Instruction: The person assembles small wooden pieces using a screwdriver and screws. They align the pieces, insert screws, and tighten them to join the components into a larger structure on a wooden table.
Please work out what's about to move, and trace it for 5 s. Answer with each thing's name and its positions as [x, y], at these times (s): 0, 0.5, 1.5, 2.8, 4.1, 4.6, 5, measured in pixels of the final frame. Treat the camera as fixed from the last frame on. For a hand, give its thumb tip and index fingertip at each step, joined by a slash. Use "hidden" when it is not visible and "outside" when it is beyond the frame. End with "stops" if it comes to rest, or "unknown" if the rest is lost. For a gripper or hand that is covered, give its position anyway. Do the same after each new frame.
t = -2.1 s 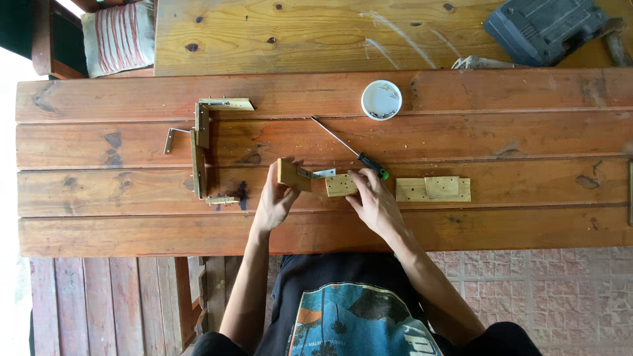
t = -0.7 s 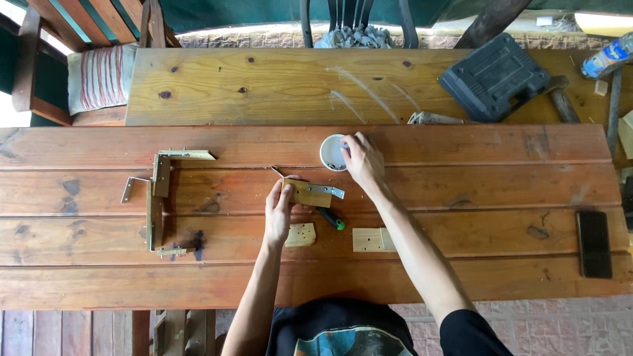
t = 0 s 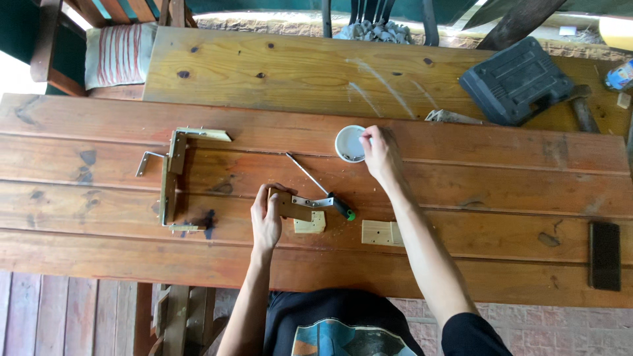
screwdriver with black and green handle: [327, 193] [327, 193] [327, 193] [327, 193] [323, 192] [354, 177] [337, 198]
wooden piece with metal angle bracket: [292, 206] [276, 213] [288, 216] stops
small metal screw: [363, 136] [318, 208] hidden hidden hidden hidden hidden
left hand: [277, 193]/[287, 190] [276, 210]/[281, 205] [292, 217]/[293, 207] [299, 238]/[293, 208] stops
right hand: [362, 139]/[366, 136] [322, 210]/[318, 206] [315, 218]/[314, 215] [315, 215]/[311, 212] [328, 199]/[330, 198] [369, 185]/[362, 175] [356, 197]/[342, 203]

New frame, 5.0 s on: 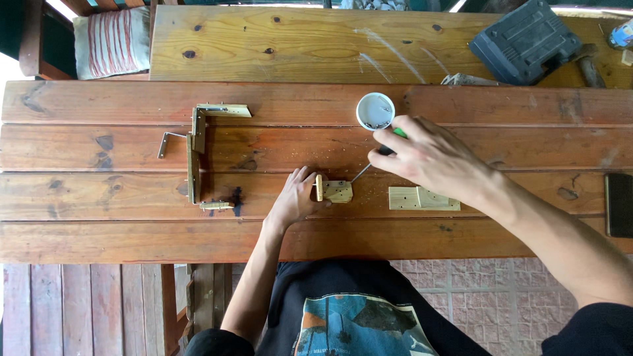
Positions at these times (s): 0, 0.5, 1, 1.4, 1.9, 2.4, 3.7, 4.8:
screwdriver with black and green handle: [377, 158] [359, 160] [356, 158] [355, 162] [363, 164] [367, 181] [350, 183] hidden
right hand: [399, 154]/[384, 162] [379, 151]/[368, 161] [375, 154]/[359, 168] [370, 170]/[356, 180] [370, 174]/[367, 178] [381, 190]/[382, 180] [367, 198]/[351, 184] [360, 207]/[347, 195]

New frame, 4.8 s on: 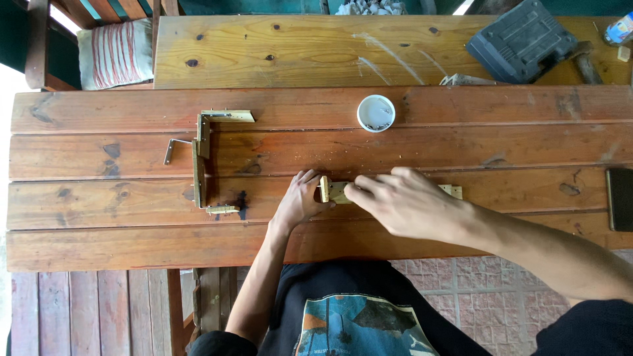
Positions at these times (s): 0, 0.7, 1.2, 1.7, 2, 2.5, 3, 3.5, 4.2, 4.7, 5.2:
screwdriver with black and green handle: hidden hidden [357, 183] [361, 180] [363, 178] [367, 155] [365, 151] [361, 151] [363, 141] [357, 149] [362, 144]
wooden piece with metal angle bracket: [324, 189] [324, 189] [322, 189] [326, 187] [328, 182] [322, 170] stops
small flat wooden piece with holes: [339, 193] [339, 193] [339, 193] [339, 193] [342, 188] [338, 176] stops
left hand: [338, 208]/[327, 180] [338, 207]/[326, 179] [338, 208]/[326, 180] [337, 208]/[326, 176] [337, 202]/[327, 173] [331, 189]/[321, 167] stops
right hand: [365, 205]/[352, 195] [360, 201]/[361, 185] [362, 190]/[365, 178] [370, 190]/[362, 187] [372, 185]/[363, 166] [383, 163]/[371, 143] [378, 153]/[371, 140] [358, 141]/[380, 130] [350, 146]/[371, 122] [365, 152]/[360, 136] [347, 150]/[378, 134]

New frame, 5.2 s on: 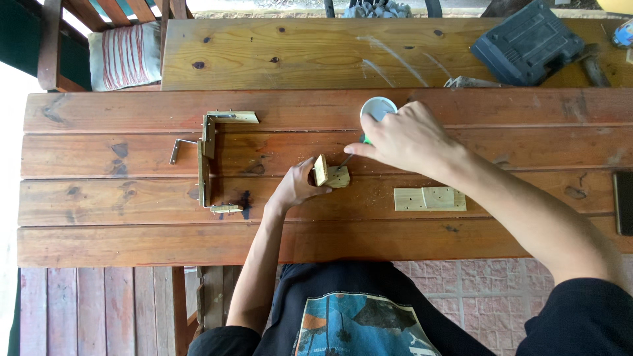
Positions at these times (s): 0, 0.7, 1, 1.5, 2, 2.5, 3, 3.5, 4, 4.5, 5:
screwdriver with black and green handle: [361, 143] [360, 144] [356, 150] [353, 146] [348, 145] [356, 154] [351, 152] [358, 160] [360, 164] [388, 151] [368, 157]
wooden piece with metal angle bracket: [320, 170] [320, 169] [319, 169] [319, 169] [321, 171] [322, 172] [328, 173] [324, 175] [325, 175] [319, 176] [325, 187]
left hand: [333, 191]/[321, 169] [333, 191]/[321, 167] [332, 192]/[321, 166] [332, 190]/[320, 167] [334, 191]/[322, 165] [334, 191]/[324, 165] [333, 190]/[323, 169] [332, 189]/[323, 169] [332, 191]/[322, 168] [332, 190]/[320, 170] [344, 201]/[332, 176]
right hand: [347, 149]/[378, 133] [354, 146]/[369, 124] [353, 152]/[359, 135] [347, 145]/[369, 127] [345, 155]/[357, 147] [375, 152]/[367, 140] [366, 152]/[372, 151] [385, 163]/[386, 159] [377, 158]/[391, 164] [401, 156]/[402, 152] [375, 171]/[378, 159]

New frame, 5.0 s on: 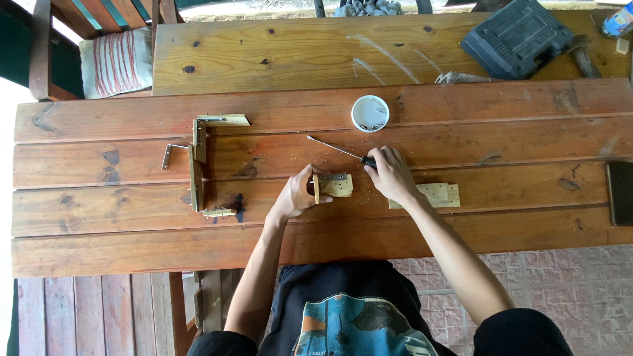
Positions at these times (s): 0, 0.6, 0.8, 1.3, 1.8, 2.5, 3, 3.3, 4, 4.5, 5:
screwdriver with black and green handle: [356, 156] [366, 175] [366, 175] [366, 175] [366, 175] [366, 175] [366, 175] [366, 175] [364, 151] [334, 142] [323, 143]
wooden piece with metal angle bracket: [316, 188] [331, 178] [336, 174] [351, 158] [349, 164] [313, 176] [318, 173] [311, 170] stops
small flat wooden piece with holes: [337, 185] [353, 177] [360, 170] [376, 154] [375, 160] [328, 182] stops
left hand: [336, 201]/[324, 176] [349, 191]/[339, 167] [355, 187]/[343, 164] [377, 169]/[363, 145] [374, 174]/[357, 151] [333, 197]/[321, 169] [327, 198]/[316, 176] [325, 193]/[312, 172] [321, 193]/[311, 173] stops
right hand: [367, 170]/[370, 158] [386, 120]/[387, 114] [382, 116]/[382, 109] [382, 117]/[383, 111] [382, 125]/[384, 122] [329, 175]/[331, 169] [327, 175]/[332, 181] [319, 174]/[328, 170] [391, 158]/[386, 147] [383, 130]/[351, 128] [369, 128]/[342, 129]

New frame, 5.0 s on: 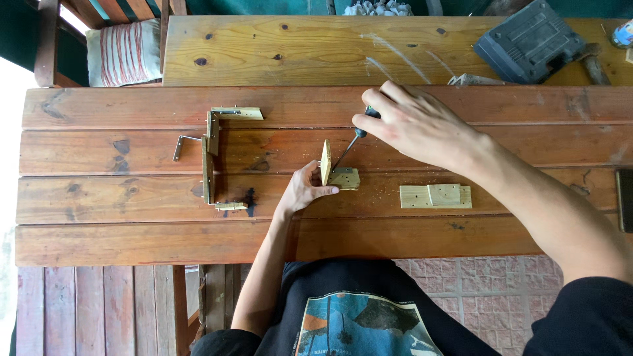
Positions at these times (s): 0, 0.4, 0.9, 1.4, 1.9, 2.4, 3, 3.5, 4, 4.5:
screwdriver with black and green handle: [359, 133] [353, 137] [346, 142] [339, 153] [341, 146] hidden hidden hidden hidden hidden
right hand: [398, 122]/[370, 122] [386, 123]/[369, 124] [364, 141]/[354, 140] [349, 152]/[341, 149] [333, 154]/[339, 137] [327, 144]/[321, 134] [330, 161]/[317, 149] [335, 166]/[313, 160] [331, 169]/[325, 164] [325, 161]/[336, 148]

